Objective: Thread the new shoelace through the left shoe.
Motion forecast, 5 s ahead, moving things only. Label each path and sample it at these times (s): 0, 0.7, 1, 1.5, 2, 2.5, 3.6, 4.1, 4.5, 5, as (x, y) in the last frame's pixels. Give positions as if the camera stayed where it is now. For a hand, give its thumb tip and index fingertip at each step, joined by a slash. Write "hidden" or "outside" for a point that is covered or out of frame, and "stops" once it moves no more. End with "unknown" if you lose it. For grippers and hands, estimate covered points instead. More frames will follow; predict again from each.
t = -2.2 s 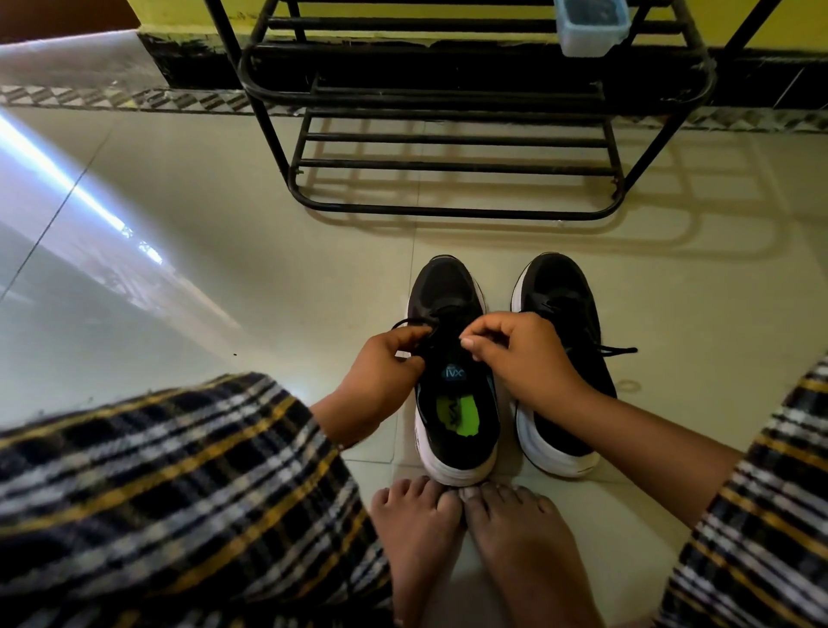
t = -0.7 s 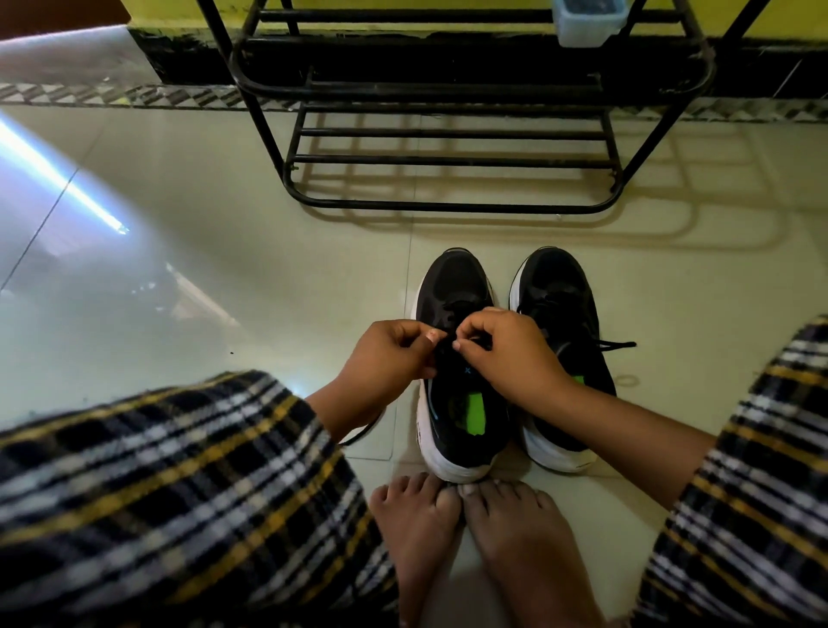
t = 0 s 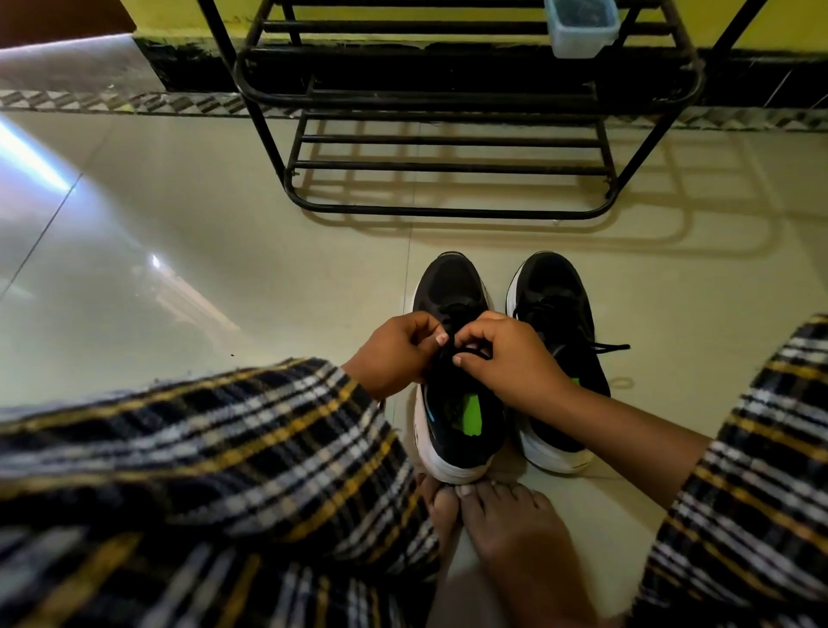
black shoelace: (449, 331) (417, 319) (445, 335) (411, 328) (439, 336) (403, 339) (412, 343) (431, 324) (434, 316) (442, 329)
left hand: (443, 333)/(441, 343) (375, 263)/(384, 266) (431, 339)/(427, 345) (375, 288)/(390, 294) (431, 337)/(429, 343) (392, 417)/(365, 416) (394, 308)/(406, 303) (406, 302)/(423, 298) (401, 309)/(410, 306) (446, 331)/(455, 317)
right hand: (451, 351)/(450, 342) (430, 447)/(454, 425) (430, 443)/(457, 425) (432, 437)/(458, 424) (430, 439)/(456, 426) (430, 439)/(458, 424) (423, 361)/(427, 343) (459, 324)/(445, 342) (487, 310)/(466, 321) (455, 325)/(453, 330)

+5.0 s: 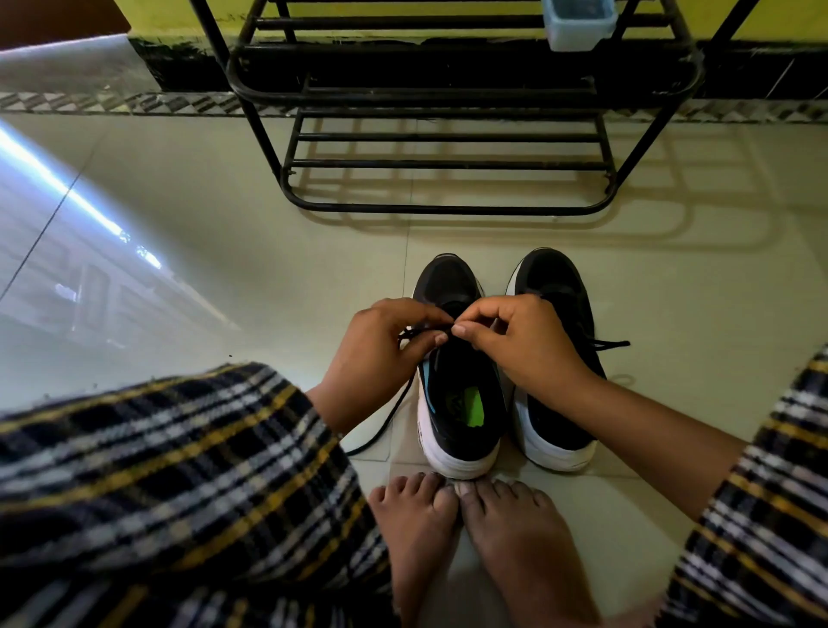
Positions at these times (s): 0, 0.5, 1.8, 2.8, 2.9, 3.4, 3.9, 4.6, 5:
black shoelace: (440, 328) (417, 338) (436, 346) (424, 345) (423, 348) (429, 345) (457, 338) stops
left hand: (443, 329)/(452, 315) (414, 313)/(419, 316) (429, 352)/(436, 355) (410, 287)/(423, 282) (387, 270)/(406, 274) (427, 308)/(449, 315) (456, 357)/(457, 358) (454, 350)/(462, 361) (456, 355)/(459, 368)
right hand: (452, 323)/(450, 329) (459, 345)/(481, 353) (467, 371)/(506, 387) (469, 371)/(506, 389) (468, 372)/(505, 389) (468, 373)/(500, 387) (465, 371)/(503, 387) (464, 374)/(502, 388) (459, 374)/(497, 389)

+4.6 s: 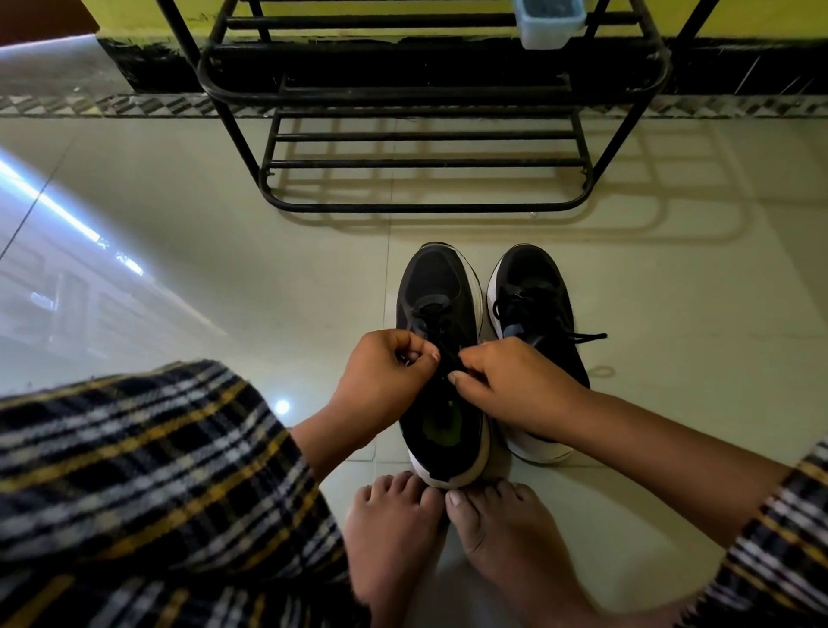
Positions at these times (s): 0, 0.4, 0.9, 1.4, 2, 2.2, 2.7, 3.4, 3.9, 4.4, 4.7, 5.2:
black shoelace: (441, 337) (440, 340) (439, 339) (437, 338) (436, 338) (435, 337) (427, 335) (428, 336) (450, 323) (461, 319) (462, 318) (466, 333)
left hand: (435, 348)/(443, 358) (437, 352)/(441, 366) (427, 345)/(430, 354) (428, 350)/(438, 360) (431, 337)/(438, 353) (430, 336)/(437, 349) (441, 386)/(374, 347) (440, 388)/(376, 347) (442, 384)/(395, 326) (440, 385)/(401, 331) (439, 386)/(402, 331) (430, 362)/(415, 342)
right hand: (445, 371)/(482, 384) (440, 372)/(477, 385) (439, 375)/(473, 387) (435, 378)/(465, 386) (441, 344)/(444, 346) (440, 340)/(441, 349) (471, 291)/(464, 306) (462, 320)/(463, 333) (464, 283)/(464, 300) (477, 293)/(478, 309) (481, 284)/(479, 300) (490, 286)/(476, 264)

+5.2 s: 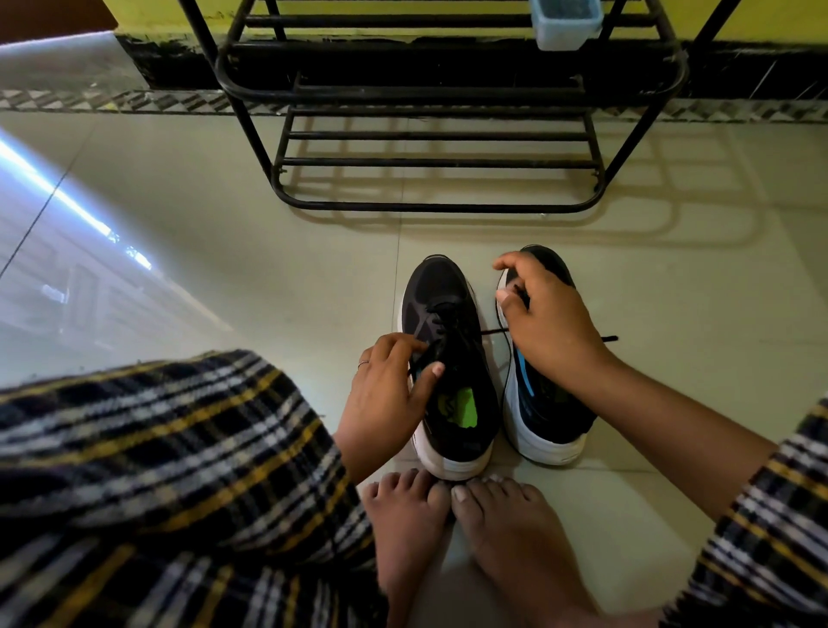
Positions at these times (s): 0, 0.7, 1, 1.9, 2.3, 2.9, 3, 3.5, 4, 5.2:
black shoelace: (476, 333) (447, 329) (448, 327) (474, 327) (449, 327) (430, 341) (429, 341) (429, 345) (429, 347) (425, 340)
left hand: (439, 361)/(424, 340) (414, 351)/(408, 362) (409, 355)/(408, 362) (424, 352)/(425, 344) (413, 350)/(420, 355) (422, 349)/(425, 354) (423, 350)/(424, 354) (427, 354)/(425, 350) (426, 358)/(425, 352) (413, 329)/(419, 337)
right hand: (501, 286)/(488, 264) (488, 347)/(441, 327) (490, 350)/(454, 323) (480, 305)/(473, 308) (460, 318)/(456, 323) (433, 343)/(437, 349) (436, 341)/(439, 347) (430, 348)/(434, 354) (430, 348)/(436, 357) (433, 415)/(441, 394)

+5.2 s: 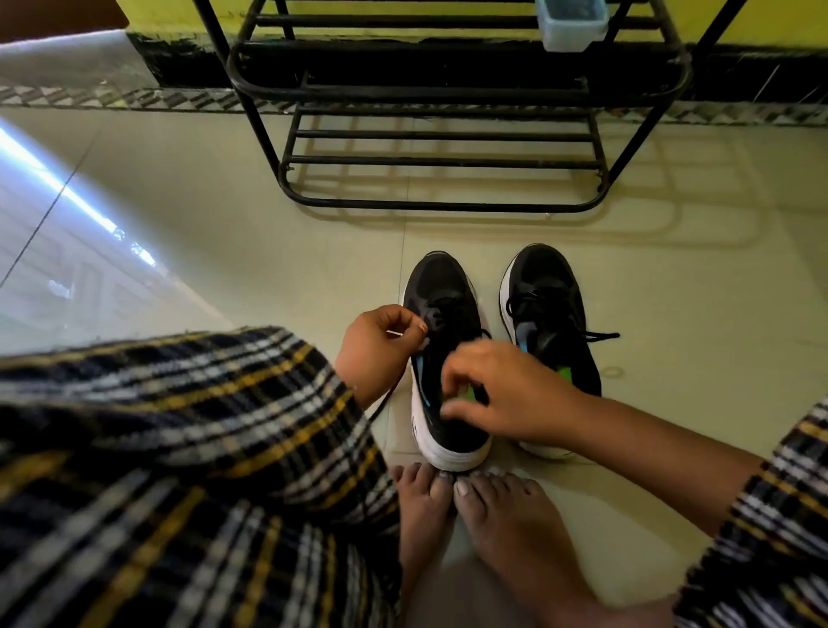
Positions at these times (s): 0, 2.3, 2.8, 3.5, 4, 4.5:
black shoelace: (430, 334) (394, 376) (394, 352) (426, 341) (435, 335) (451, 333)
left hand: (418, 323)/(423, 332) (324, 405)/(326, 405) (351, 352)/(356, 349) (413, 329)/(423, 325) (399, 326)/(406, 328) (439, 337)/(444, 332)
right hand: (437, 407)/(445, 387) (439, 435)/(452, 410) (435, 438)/(448, 406) (448, 347)/(451, 354) (487, 325)/(474, 335) (465, 327)/(472, 336)

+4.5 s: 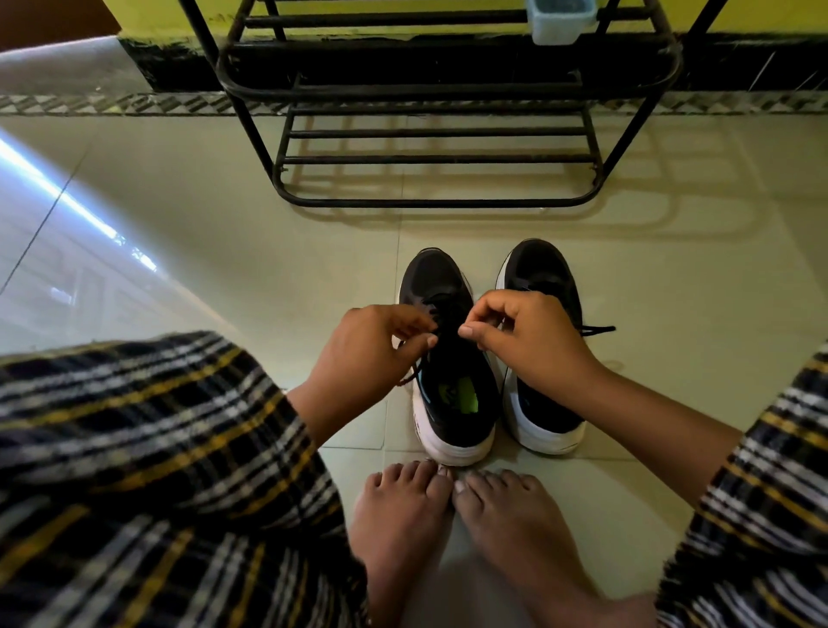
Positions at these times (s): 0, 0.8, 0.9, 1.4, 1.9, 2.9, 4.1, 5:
black shoelace: (445, 330) (419, 341) (436, 336) (439, 342) (442, 339) (443, 338) (424, 325) (452, 323)
left hand: (433, 335)/(437, 329) (420, 325)/(423, 327) (427, 339)/(431, 340) (432, 348)/(435, 352) (431, 357)/(438, 350) (438, 337)/(430, 358) (410, 307)/(408, 306) (432, 342)/(435, 324)
right hand: (458, 324)/(465, 333) (461, 359)/(491, 371) (459, 359)/(489, 371) (449, 365)/(481, 376) (447, 367)/(479, 377) (446, 341)/(447, 338) (467, 312)/(463, 318) (479, 315)/(477, 326)

